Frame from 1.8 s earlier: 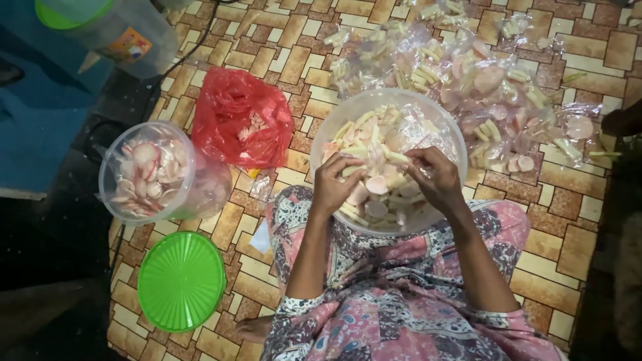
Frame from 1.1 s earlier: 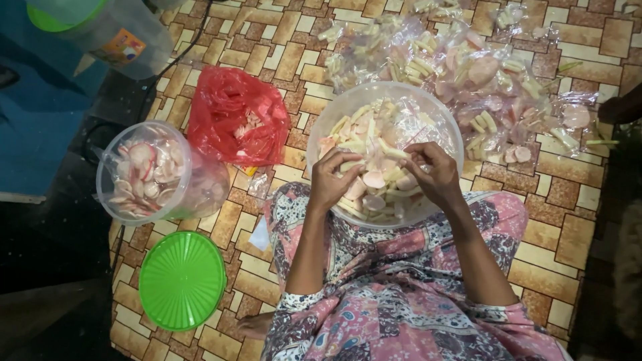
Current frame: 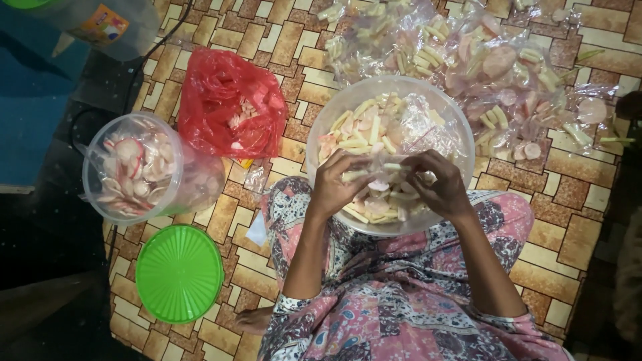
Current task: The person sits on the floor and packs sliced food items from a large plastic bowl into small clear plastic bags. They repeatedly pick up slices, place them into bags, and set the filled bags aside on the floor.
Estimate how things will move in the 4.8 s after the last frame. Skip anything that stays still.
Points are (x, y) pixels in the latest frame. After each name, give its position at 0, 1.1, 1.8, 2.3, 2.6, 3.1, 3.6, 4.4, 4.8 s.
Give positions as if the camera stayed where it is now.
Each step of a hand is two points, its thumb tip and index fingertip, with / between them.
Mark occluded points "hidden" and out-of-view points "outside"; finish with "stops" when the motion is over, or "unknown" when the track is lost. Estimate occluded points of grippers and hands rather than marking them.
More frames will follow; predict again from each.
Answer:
small clear plastic bag of yellow sticks: (377, 168) (376, 173) (376, 179) (376, 180) (378, 177) (379, 175) (377, 178) (377, 183) (376, 186)
left hand: (376, 177)/(371, 162) (374, 183)/(369, 168) (374, 188)/(370, 171) (376, 195)/(374, 167) (377, 191)/(375, 165) (375, 186)/(376, 161) (374, 185)/(372, 158) (372, 194)/(371, 162) (373, 200)/(371, 167)
right hand: (402, 174)/(401, 164) (402, 176)/(405, 165) (395, 182)/(396, 170) (391, 183)/(392, 171) (394, 179)/(393, 171) (392, 177)/(393, 169) (394, 176)/(396, 169) (395, 187)/(393, 174) (388, 193)/(391, 174)

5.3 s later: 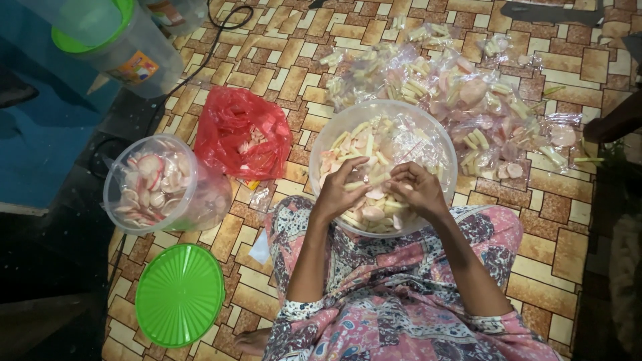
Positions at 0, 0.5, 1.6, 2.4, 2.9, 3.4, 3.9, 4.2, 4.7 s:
small clear plastic bag of yellow sticks: (374, 183) (374, 181) (373, 173) (373, 168) (372, 169) (371, 169) (371, 164) (367, 154) (366, 155)
left hand: (372, 190)/(368, 159) (367, 198)/(374, 163) (367, 183)/(369, 153) (364, 176)/(358, 148) (366, 176)/(364, 163) (365, 175)/(367, 162) (359, 170)/(364, 158) (353, 164)/(352, 147) (350, 160)/(351, 152)
right hand: (389, 185)/(392, 172) (386, 188)/(388, 176) (384, 178)/(386, 171) (390, 172)/(392, 168) (393, 171)/(392, 165) (391, 171)/(388, 165) (392, 170)/(392, 163) (385, 166)/(388, 148) (386, 165)/(393, 140)

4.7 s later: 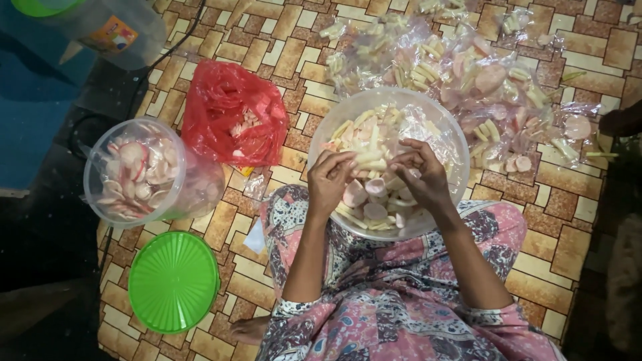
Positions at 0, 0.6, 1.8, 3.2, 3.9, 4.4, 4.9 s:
left hand: (354, 163)/(355, 154) (360, 168)/(357, 165) (350, 174)/(346, 158) (345, 161)/(343, 149) (353, 168)/(355, 152) (356, 172)/(353, 155) (361, 180)/(356, 157)
right hand: (392, 168)/(402, 141) (396, 167)/(407, 143) (401, 169)/(398, 154) (399, 148)/(396, 138) (399, 165)/(401, 154) (399, 170)/(399, 159) (394, 173)/(393, 160)

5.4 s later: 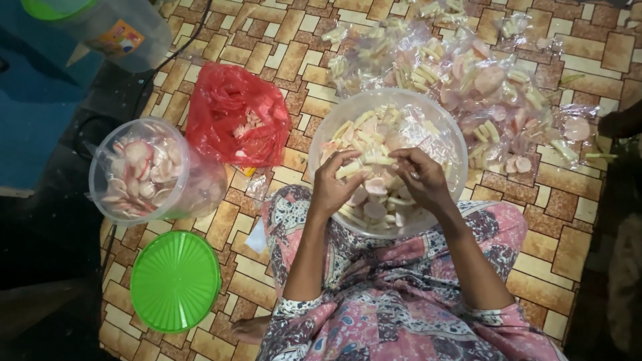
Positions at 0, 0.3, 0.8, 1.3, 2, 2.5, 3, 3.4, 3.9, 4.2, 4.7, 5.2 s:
small clear plastic bag of yellow sticks: (370, 162) (370, 161) (371, 165) (372, 168) (375, 170) (377, 167) (379, 164) (378, 180) (376, 185) (374, 187) (373, 191) (375, 198)
left hand: (366, 175)/(359, 153) (369, 173)/(361, 151) (373, 173)/(362, 131) (365, 171)/(364, 146) (370, 183)/(366, 166) (366, 180)/(365, 161) (362, 173)/(359, 150) (374, 181)/(370, 160) (368, 177)/(371, 173) (370, 178)/(372, 172) (369, 179)/(369, 176) (372, 188)/(374, 183)
right hand: (391, 166)/(390, 154) (389, 163)/(389, 152) (388, 169)/(393, 158) (390, 169)/(391, 162) (392, 170)/(393, 164) (398, 167)/(399, 162) (405, 160)/(406, 158) (390, 172)/(392, 167) (389, 180)/(385, 166) (386, 184)/(380, 170) (382, 184)/(378, 175) (382, 186)/(383, 181)

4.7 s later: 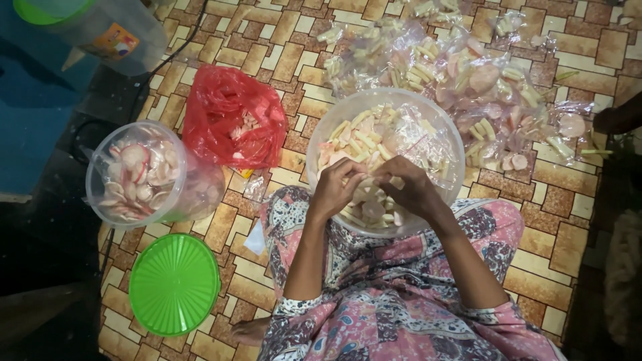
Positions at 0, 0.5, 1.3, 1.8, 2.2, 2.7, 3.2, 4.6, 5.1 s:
right hand: (378, 183)/(375, 174) (378, 185)/(379, 180) (380, 186)/(381, 183) (380, 185)/(378, 182) (378, 185)/(375, 183) (390, 176)/(387, 173) (389, 177)/(387, 174) (381, 184)/(380, 182) (380, 186)/(377, 182)

